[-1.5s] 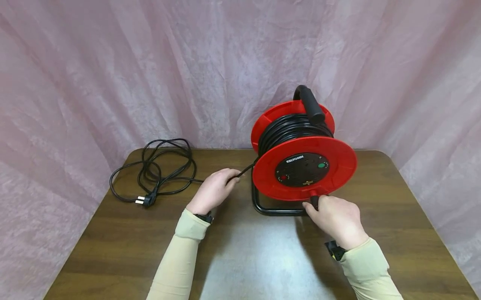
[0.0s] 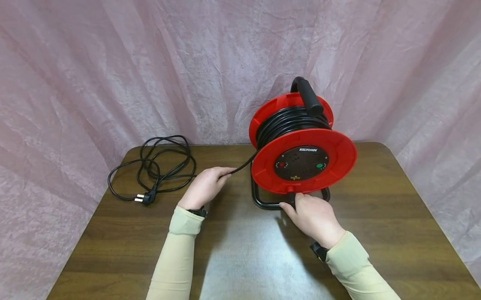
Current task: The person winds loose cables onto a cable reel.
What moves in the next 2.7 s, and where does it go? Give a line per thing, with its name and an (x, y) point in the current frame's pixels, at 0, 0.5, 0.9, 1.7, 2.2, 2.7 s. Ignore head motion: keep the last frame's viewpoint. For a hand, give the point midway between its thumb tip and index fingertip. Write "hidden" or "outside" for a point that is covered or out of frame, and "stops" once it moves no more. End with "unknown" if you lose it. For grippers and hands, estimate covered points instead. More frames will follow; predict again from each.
right hand: (288, 207) (281, 207) (280, 206) (270, 203) (264, 201) unknown

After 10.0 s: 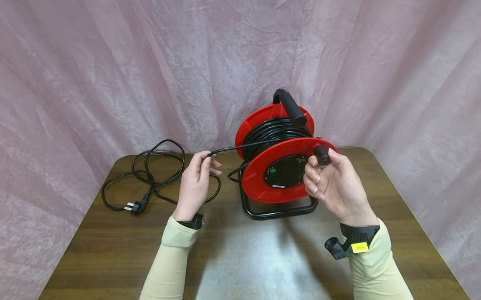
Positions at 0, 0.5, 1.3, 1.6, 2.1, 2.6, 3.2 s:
left hand: (212, 156) (197, 151) (212, 157) (211, 154) (220, 142) (253, 138) unknown
right hand: (318, 158) (319, 158) (329, 166) (325, 164) (323, 161) (321, 159) unknown

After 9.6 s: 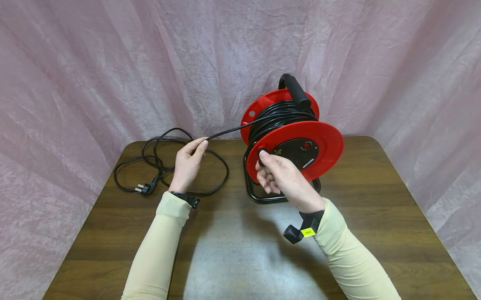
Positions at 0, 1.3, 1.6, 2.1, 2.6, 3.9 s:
left hand: (206, 140) (227, 145) (228, 145) (228, 143) (229, 141) (229, 139)
right hand: (256, 163) (298, 143) (308, 142) (320, 142) (326, 145) (330, 158)

